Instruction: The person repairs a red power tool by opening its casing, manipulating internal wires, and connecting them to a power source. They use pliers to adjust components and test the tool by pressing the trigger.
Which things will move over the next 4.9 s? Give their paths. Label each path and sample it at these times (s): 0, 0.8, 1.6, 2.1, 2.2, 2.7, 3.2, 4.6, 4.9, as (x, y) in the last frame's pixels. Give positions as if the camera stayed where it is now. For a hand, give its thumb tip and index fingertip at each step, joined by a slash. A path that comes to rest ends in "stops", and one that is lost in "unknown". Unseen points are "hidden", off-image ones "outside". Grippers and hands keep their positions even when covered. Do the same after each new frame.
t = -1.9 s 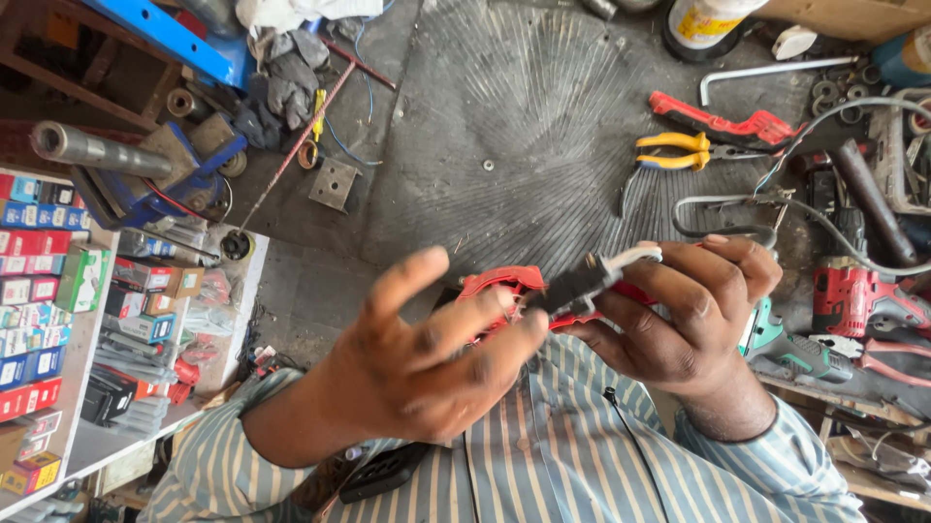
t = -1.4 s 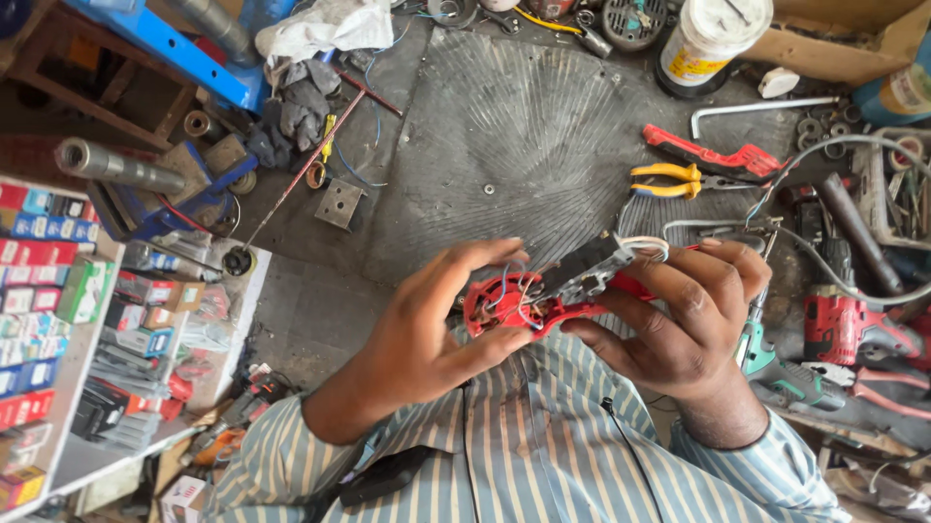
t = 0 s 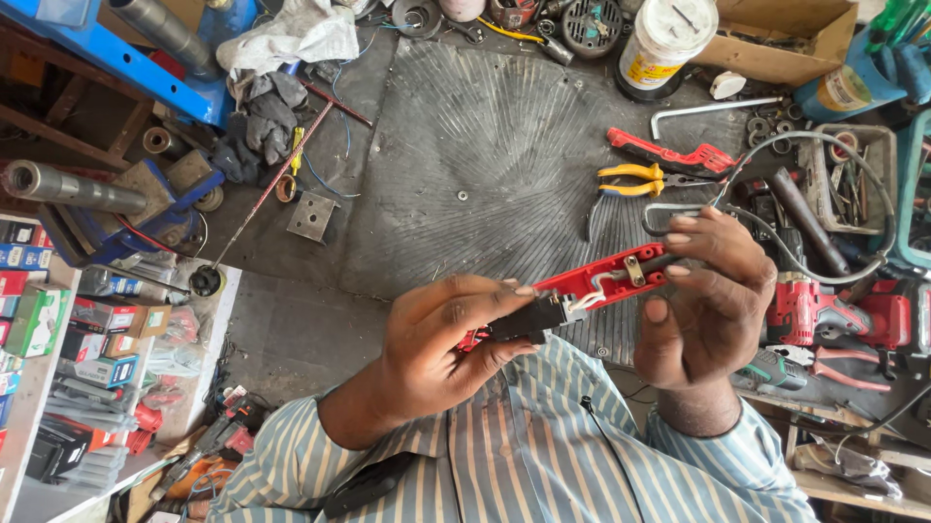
red corded hammer drill: (545, 301) (533, 303) (515, 332) (529, 312) (532, 311) (527, 313) (535, 309) (553, 291) (548, 285)
left hand: (534, 349)/(518, 293) (512, 333)/(500, 272) (508, 365)/(512, 300) (518, 340)/(497, 266) (517, 346)/(500, 265) (512, 350)/(506, 253) (526, 339)/(527, 254) (531, 327)/(536, 233) (519, 317)/(523, 249)
right hand: (653, 304)/(680, 268) (569, 334)/(571, 296) (540, 319)/(541, 309) (547, 309)/(538, 271) (541, 309)/(533, 272) (543, 312)/(529, 280) (544, 304)/(542, 282) (549, 293)/(551, 281) (547, 291)/(546, 281)

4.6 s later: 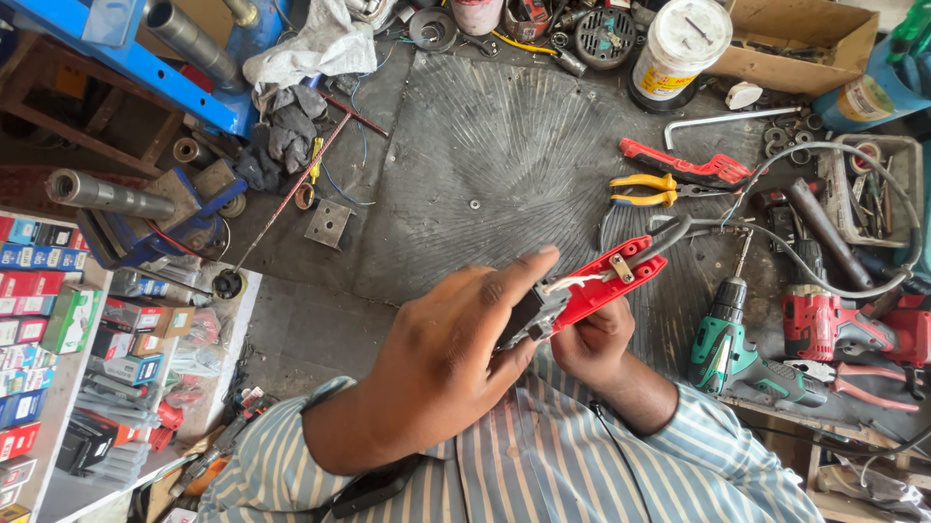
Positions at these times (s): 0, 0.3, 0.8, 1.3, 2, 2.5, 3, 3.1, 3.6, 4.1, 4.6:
red corded hammer drill: (560, 302) (556, 295) (556, 286) (538, 299) (454, 281) (492, 277) (557, 272) (555, 273) (549, 272) (591, 252) (520, 198)
left hand: (535, 339)/(540, 247) (524, 327)/(528, 262) (536, 339)/(547, 222) (505, 353)/(516, 224) (423, 318)/(435, 245) (445, 291)/(435, 277) (486, 284)/(494, 273) (488, 285)/(495, 271) (544, 344)/(548, 322) (591, 301)/(607, 241) (470, 272)/(491, 259)
right hand: (558, 304)/(560, 292) (556, 301)/(556, 292) (587, 338)/(565, 279) (598, 299)/(570, 263) (453, 349)/(476, 246) (468, 329)/(501, 248) (504, 326)/(524, 245) (503, 328)/(525, 246) (518, 328)/(522, 252) (529, 314)/(521, 262) (509, 217)/(509, 184)

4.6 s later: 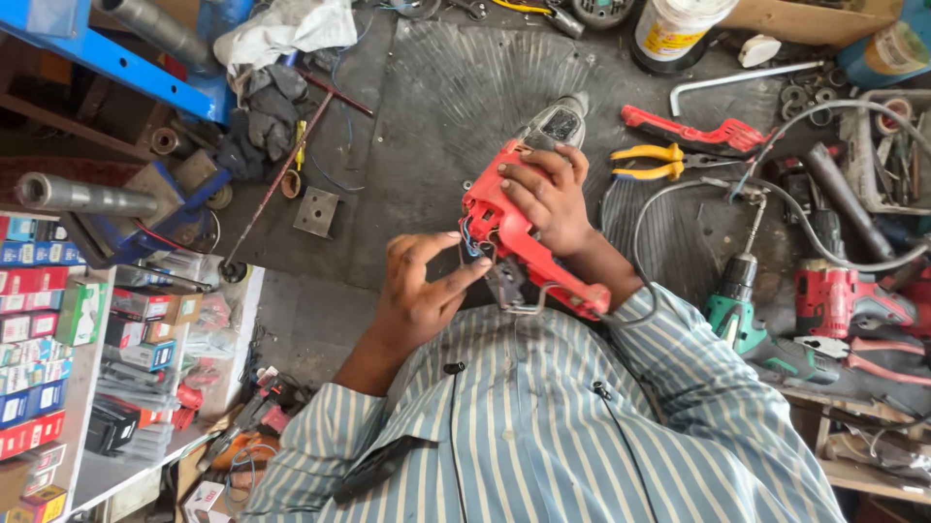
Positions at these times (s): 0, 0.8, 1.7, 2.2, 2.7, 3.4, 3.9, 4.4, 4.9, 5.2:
red corded hammer drill: (512, 196) (498, 197) (499, 217) stops
red and black test lead wire: (166, 241) (166, 241) (166, 241) (166, 241) (231, 324) (367, 345) (349, 423) (395, 430) (416, 405) (451, 429)
left hand: (463, 275)/(483, 263) (455, 282)/(450, 246) (441, 315)/(406, 260) (135, 278)/(107, 268) outside (317, 366)/(335, 385) (108, 409)/(133, 422) outside (331, 430)/(344, 400) (397, 497)/(427, 480)
right hand: (503, 214)/(501, 180) (553, 298)/(530, 261) (504, 323)/(501, 280) (447, 371)/(450, 354) (438, 411)/(437, 393) (407, 354)/(392, 375) outside outside (470, 479)/(453, 468) (434, 480)/(436, 471)

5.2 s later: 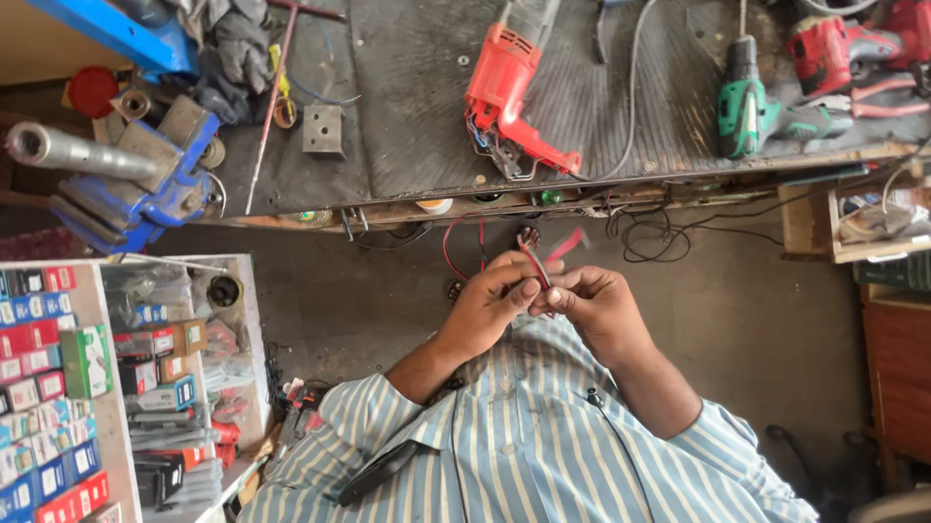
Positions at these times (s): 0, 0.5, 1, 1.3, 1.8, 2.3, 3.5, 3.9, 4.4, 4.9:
red and black test lead wire: (538, 272) (603, 244) (742, 191) (783, 195) (864, 193) (752, 163) (611, 231) (544, 186) (507, 210) (506, 194)
left hand: (537, 290)/(553, 276) (597, 268)/(590, 264) (709, 221)/(706, 228) (760, 228)/(761, 241) (673, 206)/(681, 212) (490, 223)/(501, 225) (557, 200)/(554, 204) (554, 186)/(549, 188) (485, 184)/(490, 187) (482, 184)/(483, 186)
right hand: (551, 294)/(547, 291) (614, 255)/(612, 248) (748, 214)/(747, 205) (834, 147)/(759, 179) outside outside unknown

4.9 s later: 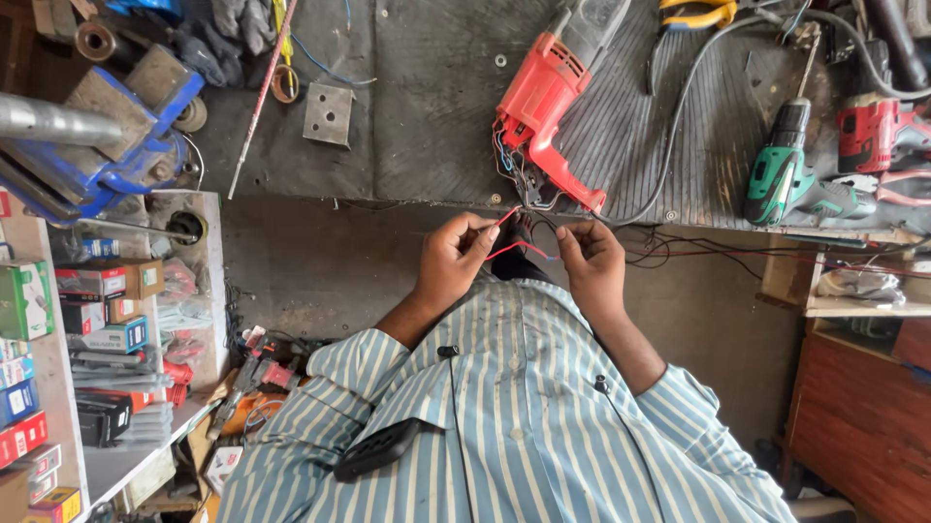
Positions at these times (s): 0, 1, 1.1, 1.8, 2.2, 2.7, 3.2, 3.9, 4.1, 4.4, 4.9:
left hand: (495, 229)/(495, 228) (498, 200)/(497, 199) stops
right hand: (560, 228)/(562, 231) (544, 246)/(556, 251) (543, 245)/(556, 251) (544, 234)/(558, 247) stops

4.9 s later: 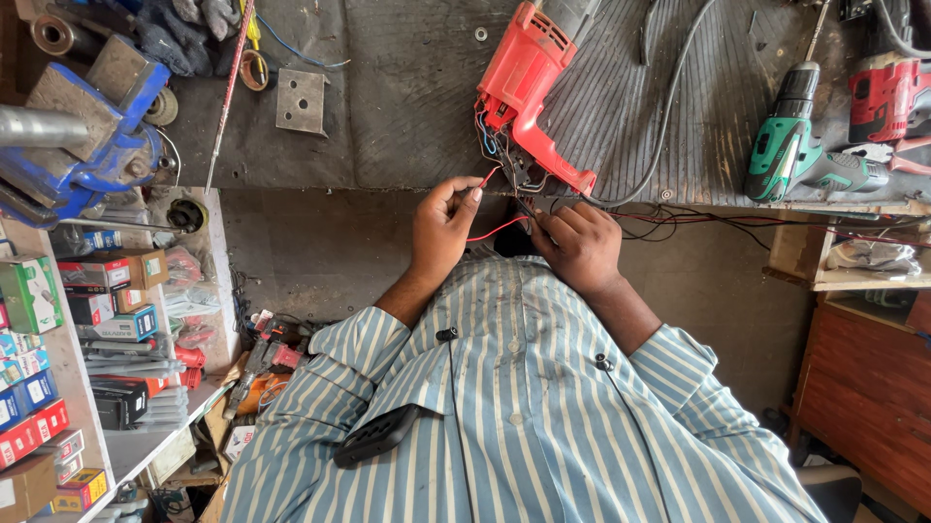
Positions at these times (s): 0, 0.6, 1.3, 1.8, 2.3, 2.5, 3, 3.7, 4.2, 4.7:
red and black test lead wire: (512, 221) (511, 222) (517, 215) (496, 220) (469, 215) (468, 207) (467, 185) (463, 181) stops
left hand: (482, 187)/(485, 177) (482, 185)/(486, 177) (447, 191)/(458, 196) (477, 208)/(482, 208) (457, 176)/(458, 174) (467, 181)/(469, 178) (483, 176)/(482, 174) stops
right hand: (533, 218)/(542, 226) (532, 220)/(541, 224) (579, 210)/(575, 212) (491, 230)/(491, 217) (502, 188)/(533, 168) (495, 187)/(533, 170) (492, 176)/(526, 162) (488, 174)/(523, 169) stops

